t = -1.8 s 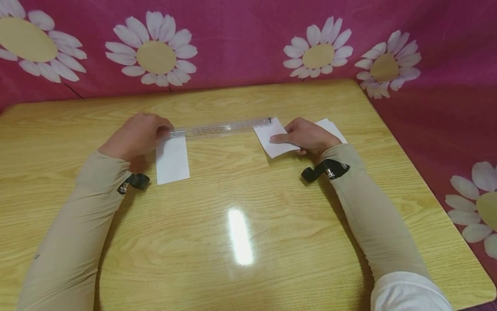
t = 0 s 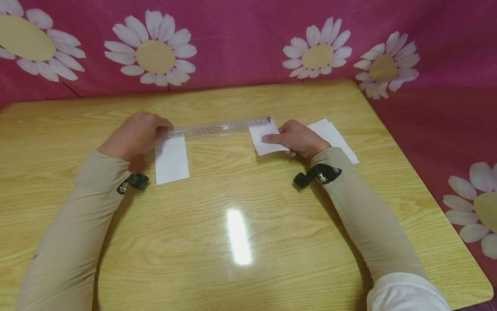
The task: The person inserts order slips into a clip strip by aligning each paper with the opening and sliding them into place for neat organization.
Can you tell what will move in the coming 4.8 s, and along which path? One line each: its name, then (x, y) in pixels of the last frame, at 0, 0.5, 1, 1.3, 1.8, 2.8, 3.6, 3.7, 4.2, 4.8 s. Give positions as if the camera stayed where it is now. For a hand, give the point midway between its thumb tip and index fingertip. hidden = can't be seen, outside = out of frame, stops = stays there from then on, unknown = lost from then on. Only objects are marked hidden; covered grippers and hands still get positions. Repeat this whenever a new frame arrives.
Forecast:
white paper order slip: (267, 136) (265, 137) (262, 138) (262, 139) (259, 139) (254, 140) (249, 142) (248, 142) (245, 142) (241, 143)
right hand: (272, 144) (272, 143) (270, 142) (269, 142) (267, 142) (262, 142) (258, 142) (257, 142) (254, 142) (251, 141)

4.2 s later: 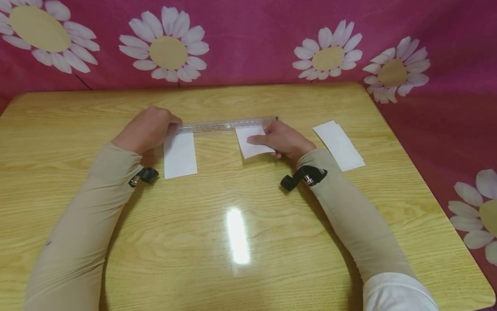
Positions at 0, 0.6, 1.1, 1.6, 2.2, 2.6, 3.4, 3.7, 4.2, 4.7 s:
white paper order slip: (253, 141) (250, 142) (246, 142) (243, 142) (237, 143) (234, 143) (227, 145) (223, 145) (219, 145) (215, 145)
right hand: (262, 142) (259, 140) (255, 141) (251, 143) (246, 143) (244, 142) (234, 144) (233, 143) (229, 143) (225, 145)

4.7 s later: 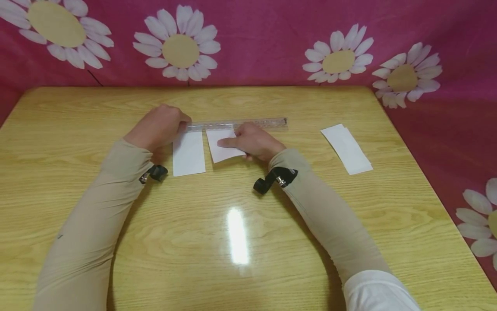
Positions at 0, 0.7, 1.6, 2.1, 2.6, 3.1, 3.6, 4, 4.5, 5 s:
right hand: (233, 144) (231, 145) (229, 147) (228, 149) (228, 154) (232, 156) (243, 147) (261, 139) (285, 134) (306, 132)

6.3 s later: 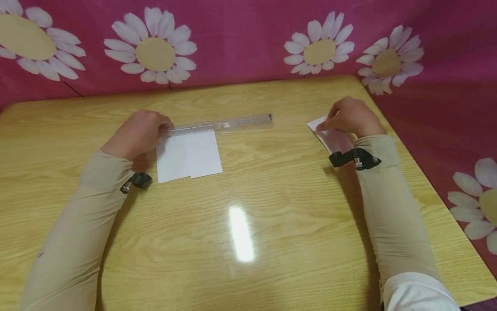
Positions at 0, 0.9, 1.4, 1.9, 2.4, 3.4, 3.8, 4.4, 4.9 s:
white paper order slip: (331, 139) (332, 139) (332, 138) (332, 136) (331, 133) (330, 124) (330, 126) (328, 120) (324, 117)
right hand: (322, 129) (330, 140) (331, 138) (330, 137) (331, 133) (326, 111) (327, 114) (327, 111) (325, 105)

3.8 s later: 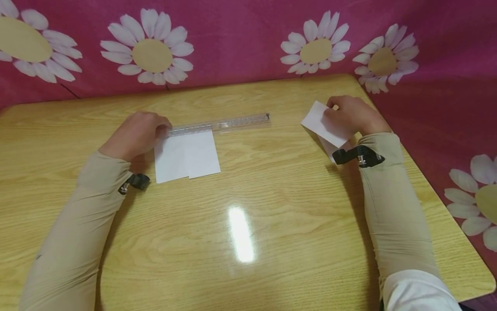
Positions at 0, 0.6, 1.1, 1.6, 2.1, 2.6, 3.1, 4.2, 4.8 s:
white paper order slip: (327, 124) (325, 119) (321, 116) (322, 116) (320, 119) (317, 117) (311, 118) (299, 117) (296, 118)
right hand: (324, 113) (324, 110) (322, 104) (323, 106) (323, 111) (319, 110) (313, 110) (305, 111) (302, 113)

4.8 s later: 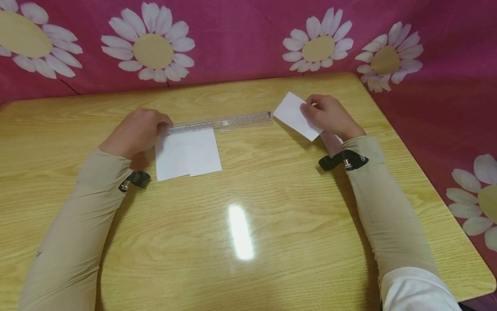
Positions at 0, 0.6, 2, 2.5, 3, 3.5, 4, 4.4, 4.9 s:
white paper order slip: (298, 117) (296, 119) (294, 124) (293, 126) (292, 128) (289, 128) (285, 129) (283, 127) (279, 130)
right hand: (304, 111) (300, 113) (296, 119) (293, 122) (293, 123) (289, 130) (285, 130) (284, 132) (279, 135)

